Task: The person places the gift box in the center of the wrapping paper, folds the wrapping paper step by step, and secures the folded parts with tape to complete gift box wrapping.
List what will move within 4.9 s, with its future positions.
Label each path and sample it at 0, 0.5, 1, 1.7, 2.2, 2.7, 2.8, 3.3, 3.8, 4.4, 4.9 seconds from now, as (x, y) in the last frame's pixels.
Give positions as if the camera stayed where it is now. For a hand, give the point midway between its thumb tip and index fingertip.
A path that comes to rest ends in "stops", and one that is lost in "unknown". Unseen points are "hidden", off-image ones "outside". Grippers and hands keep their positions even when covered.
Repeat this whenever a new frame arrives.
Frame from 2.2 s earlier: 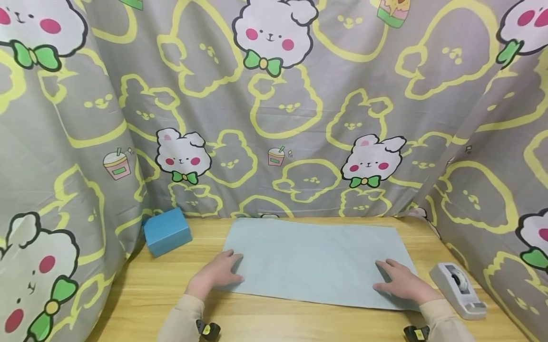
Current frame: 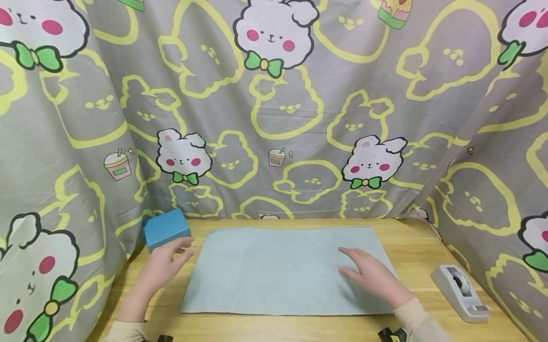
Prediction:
blue gift box: (167, 230) (167, 230) (167, 230) (168, 233) (169, 235) (170, 245) (170, 246) (171, 250) (172, 250) (177, 237) (196, 230)
left hand: (193, 246) (164, 235) (148, 231) (141, 236) (144, 241) (145, 251) (145, 253) (147, 257) (147, 258) (151, 244) (172, 237)
right hand: (340, 260) (302, 257) (264, 254) (233, 239) (216, 240) (199, 244) (197, 245) (189, 251) (188, 250) (195, 238) (214, 232)

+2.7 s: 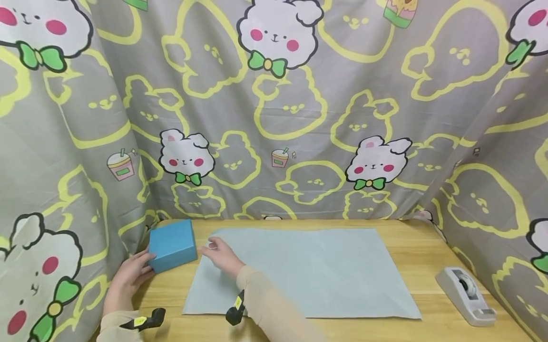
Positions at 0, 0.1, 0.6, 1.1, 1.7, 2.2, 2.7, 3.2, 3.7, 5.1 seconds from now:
blue gift box: (173, 245) (173, 246) (173, 250) (174, 250) (180, 238) (199, 231) (224, 228) (254, 229) (275, 236) (303, 255)
left hand: (148, 251) (148, 253) (149, 258) (150, 258) (154, 244) (174, 238) (202, 233) (234, 233) (257, 239) (285, 257)
right hand: (202, 245) (200, 245) (192, 251) (190, 251) (198, 239) (217, 233) (244, 231) (276, 233) (298, 243) (327, 265)

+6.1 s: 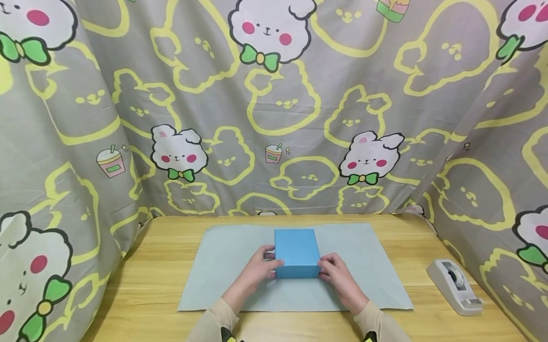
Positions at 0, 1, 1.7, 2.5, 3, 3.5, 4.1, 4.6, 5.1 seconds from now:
light blue wrapping paper: (290, 267) (290, 267) (290, 267) (290, 267) (290, 267) (291, 267) (290, 267) (285, 267) (276, 267)
right hand: (321, 263) (322, 260) (369, 235) (396, 256) (392, 265) (391, 259) (379, 239) (348, 229) (322, 233)

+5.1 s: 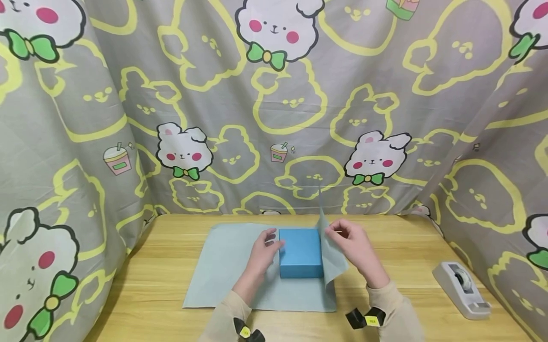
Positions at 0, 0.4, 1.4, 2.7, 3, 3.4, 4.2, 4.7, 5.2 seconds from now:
left hand: (281, 237) (293, 229) (288, 236) (276, 243) (276, 243) (274, 245) (271, 248) (270, 250) (273, 253)
right hand: (327, 233) (311, 243) (290, 256) (322, 243) stops

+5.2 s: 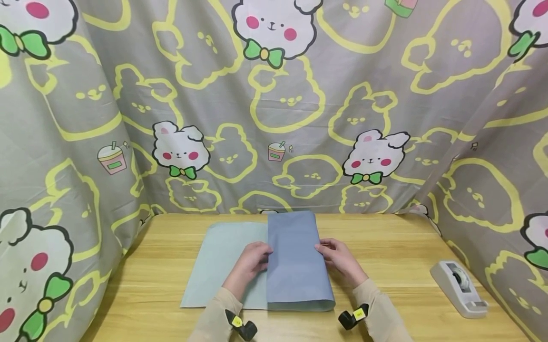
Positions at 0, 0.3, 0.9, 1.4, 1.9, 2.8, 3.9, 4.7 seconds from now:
left hand: (271, 253) (274, 255) (275, 248) (279, 244) stops
right hand: (318, 246) (318, 246) (318, 246) (318, 246) (320, 254) (327, 271) (329, 294) (334, 289)

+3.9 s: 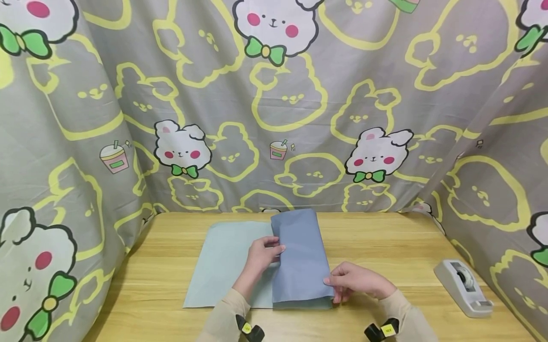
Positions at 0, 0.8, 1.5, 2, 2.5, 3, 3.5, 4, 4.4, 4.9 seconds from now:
right hand: (332, 293) (336, 288) (322, 242) (317, 230) (320, 227) (316, 224) (316, 219) (317, 214) (318, 223) (321, 244)

